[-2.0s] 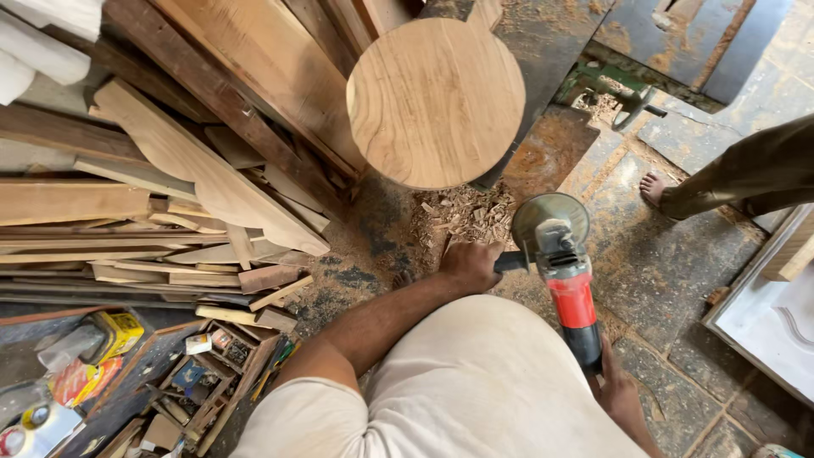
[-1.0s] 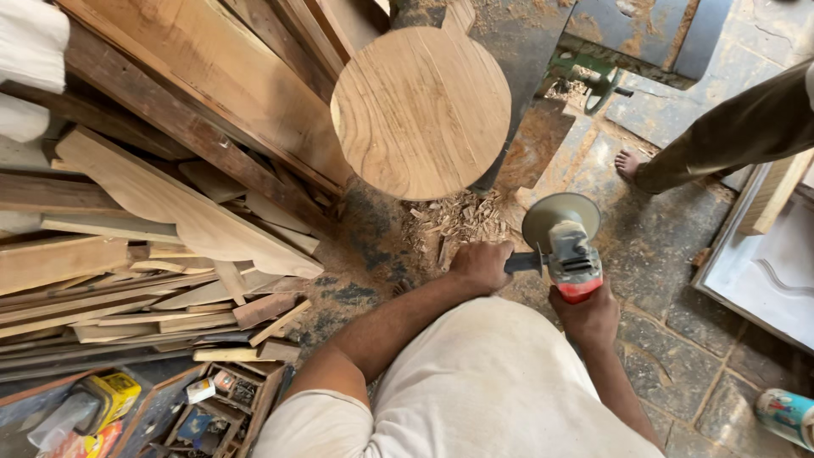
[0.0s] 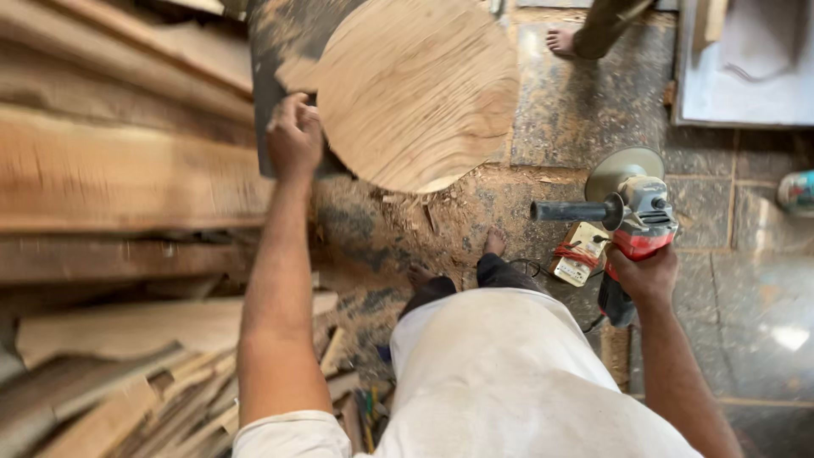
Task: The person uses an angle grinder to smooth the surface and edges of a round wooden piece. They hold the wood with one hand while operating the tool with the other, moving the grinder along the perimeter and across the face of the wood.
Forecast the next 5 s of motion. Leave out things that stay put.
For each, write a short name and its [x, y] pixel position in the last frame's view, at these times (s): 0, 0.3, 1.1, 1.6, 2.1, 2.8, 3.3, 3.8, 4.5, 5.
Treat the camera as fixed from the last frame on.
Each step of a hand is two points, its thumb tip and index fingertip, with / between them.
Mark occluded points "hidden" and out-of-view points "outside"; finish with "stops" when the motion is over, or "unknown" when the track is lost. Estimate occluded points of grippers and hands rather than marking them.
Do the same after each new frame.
round wooden board with handle: [417, 92] [412, 93] [403, 99] [398, 101] [390, 104] [391, 104] [386, 105] [394, 102] [401, 97] [403, 100]
red and black angle grinder: [640, 229] [652, 281] [531, 205] [511, 166] [509, 150] [508, 159] [505, 168] [511, 135] [503, 156] [516, 157]
left hand: [313, 95]/[303, 86] [325, 54]/[319, 50] [361, 210]/[328, 196] [365, 206]/[324, 193] [356, 209]/[330, 201] [358, 209]/[333, 202] [355, 211]/[331, 206] [362, 208]/[336, 203] [370, 203]/[340, 199] [375, 198]/[344, 193]
right hand: [611, 247]/[634, 235] [622, 297]/[649, 288] [525, 208]/[530, 194] [509, 160]/[495, 152] [505, 150]/[488, 143] [502, 158]/[488, 155] [498, 164]/[484, 160] [501, 136]/[487, 135] [496, 152]/[482, 149] [507, 149]/[495, 136]

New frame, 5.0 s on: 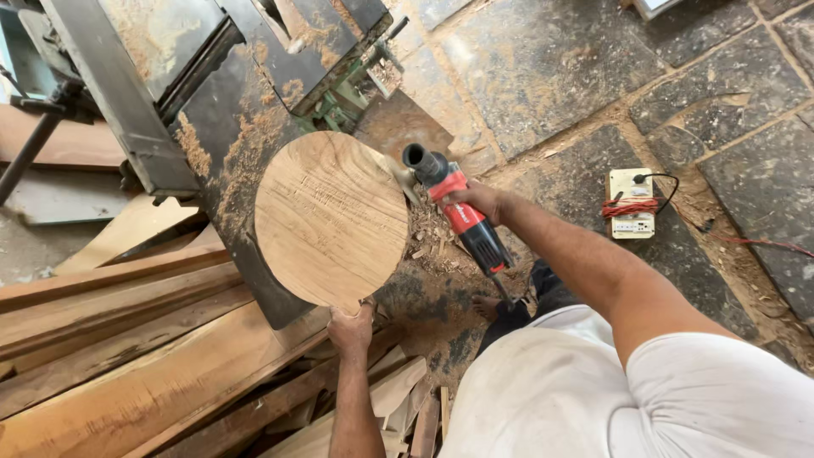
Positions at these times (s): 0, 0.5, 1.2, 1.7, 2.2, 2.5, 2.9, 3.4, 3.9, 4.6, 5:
red and black angle grinder: [454, 201] [463, 220] [472, 210] [450, 218] [445, 204] [449, 218] [451, 221] [453, 224] [452, 241] [444, 245] [445, 249]
left hand: [367, 292]/[344, 298] [357, 301]/[334, 304] [272, 271]/[263, 269] [278, 273]/[266, 273] [277, 274]/[267, 276] [277, 273]/[267, 272] [274, 271]/[264, 269] [270, 268]/[260, 264] stops
right hand: [439, 203]/[429, 192] [451, 220]/[448, 211] [464, 209]/[466, 203] [435, 216]/[440, 206] [435, 209]/[435, 198] [435, 217]/[435, 207] [438, 221]/[438, 210] [437, 224]/[436, 214] [438, 238]/[437, 223] stops

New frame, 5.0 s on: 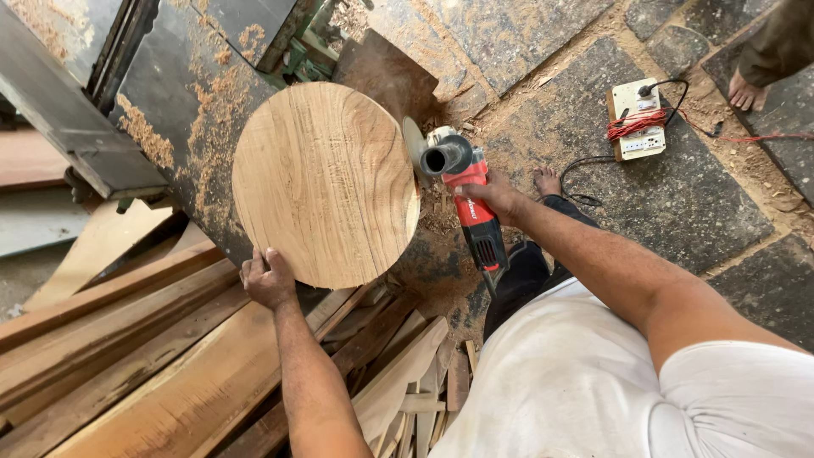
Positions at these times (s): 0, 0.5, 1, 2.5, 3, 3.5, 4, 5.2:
red and black angle grinder: [467, 191] [463, 166] [469, 157] [474, 174] [467, 147] [468, 136] [466, 124] [473, 158]
right hand: [454, 186]/[452, 168] [454, 172]/[451, 161] [458, 161]/[451, 153] [460, 174]/[456, 166] [457, 157]/[452, 145] [458, 143]/[452, 135] [452, 123]/[440, 124] [462, 160]/[456, 146]

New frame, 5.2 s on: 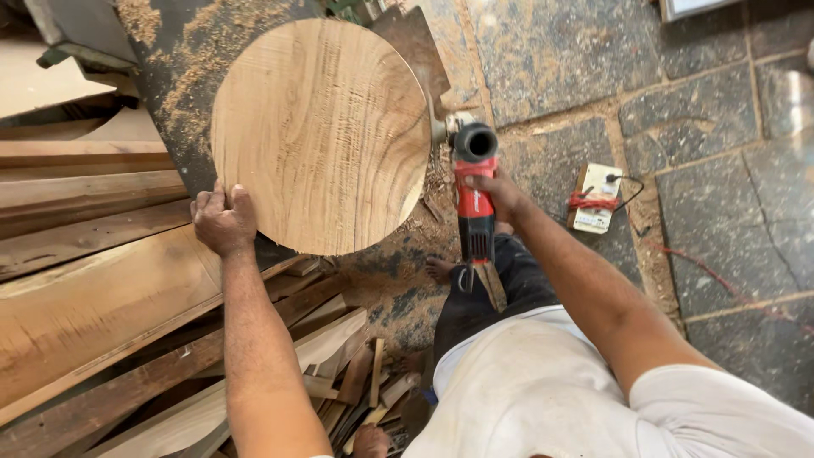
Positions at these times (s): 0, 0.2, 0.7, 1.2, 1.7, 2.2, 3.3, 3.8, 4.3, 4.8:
round wooden board with handle: [320, 136] [317, 136] [311, 137] [310, 142] [312, 139] [314, 140] [316, 144] [319, 147] [310, 155] [303, 162]
red and black angle grinder: [474, 182] [472, 178] [467, 193] [466, 193] [467, 164] [471, 155] [487, 165] [480, 146] [473, 157] [466, 139]
left hand: [236, 187]/[219, 179] [234, 186]/[216, 179] [238, 201]/[221, 196] [238, 205]/[219, 198] [239, 206]/[222, 200] [240, 205]/[221, 200] [334, 260]/[281, 250] [360, 266]/[315, 256] [356, 270]/[315, 262] [354, 273]/[314, 266]
right hand: [465, 180]/[462, 163] [462, 179]/[460, 163] [456, 195]/[453, 177] [454, 191]/[453, 172] [458, 168]/[453, 151] [458, 157]/[450, 141] [478, 162]/[462, 158] [467, 146]/[454, 139] [458, 158]/[447, 153] [453, 135]/[436, 131]

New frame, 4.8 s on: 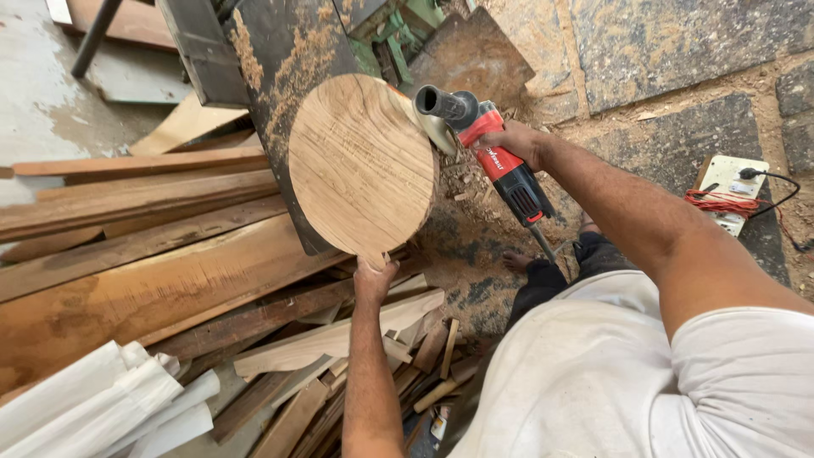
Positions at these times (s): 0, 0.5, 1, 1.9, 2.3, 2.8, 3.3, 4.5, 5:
round wooden board with handle: [362, 165] [362, 167] [361, 168] [362, 168] [360, 167] [358, 166] [357, 164] [360, 173] [358, 182]
red and black angle grinder: [490, 146] [487, 135] [487, 132] [494, 149] [492, 165] [486, 171] [485, 169] [499, 240] [483, 218]
left hand: [396, 259]/[370, 250] [396, 263]/[371, 254] [396, 262]/[369, 251] [397, 261]/[370, 250] [395, 262]/[371, 253] [395, 261]/[371, 250] [396, 259]/[373, 252] [355, 258]/[323, 253] [353, 267]/[325, 257]
right hand: [471, 145]/[465, 139] [470, 140]/[463, 135] [472, 143]/[465, 137] [482, 157]/[471, 149] [479, 172]/[470, 164] [473, 178]/[464, 164] [466, 172]/[463, 161] [488, 245]/[495, 224] [472, 227]/[475, 211]

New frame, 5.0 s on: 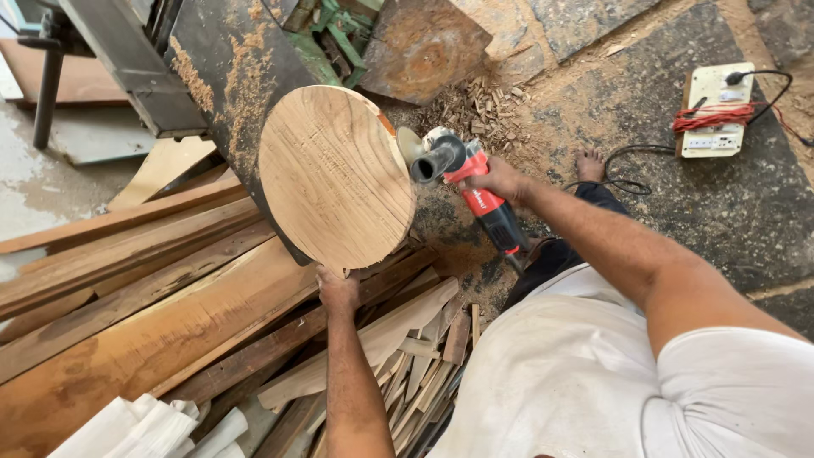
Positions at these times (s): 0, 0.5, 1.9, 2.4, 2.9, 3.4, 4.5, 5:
round wooden board with handle: [337, 177] [339, 183] [335, 168] [333, 160] [331, 163] [332, 165] [340, 177] [340, 177]
red and black angle grinder: [471, 178] [466, 138] [469, 208] [596, 163] [681, 167] [582, 163] [462, 175] [462, 163]
left hand: [352, 264]/[321, 261] [360, 266]/[319, 268] [366, 260]/[332, 257] [400, 238]/[372, 240] [329, 257]/[311, 263] [285, 250]/[275, 249] [290, 227]/[294, 236] [291, 225]/[295, 234]
right hand: [461, 189]/[461, 174] [459, 155]/[453, 142] [461, 210]/[456, 195] [580, 154]/[577, 135] [663, 162]/[667, 141] [568, 161]/[573, 137] [447, 180]/[446, 162] [445, 171]/[443, 155]

